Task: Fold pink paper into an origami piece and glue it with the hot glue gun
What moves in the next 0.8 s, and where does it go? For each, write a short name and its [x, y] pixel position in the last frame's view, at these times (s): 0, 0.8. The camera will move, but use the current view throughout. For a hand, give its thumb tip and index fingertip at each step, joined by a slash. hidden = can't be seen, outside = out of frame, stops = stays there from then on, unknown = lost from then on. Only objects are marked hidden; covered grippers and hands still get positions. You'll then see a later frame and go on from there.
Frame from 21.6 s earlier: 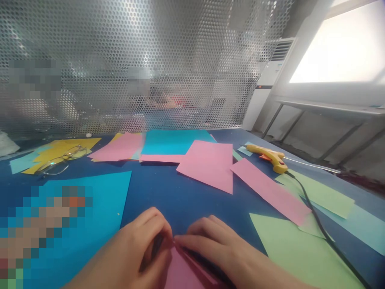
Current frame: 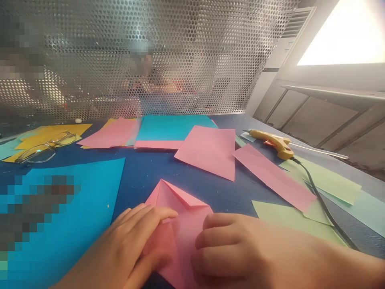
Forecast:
left hand: [174, 243]/[176, 219] [170, 254]/[167, 216]
right hand: [195, 287]/outside outside

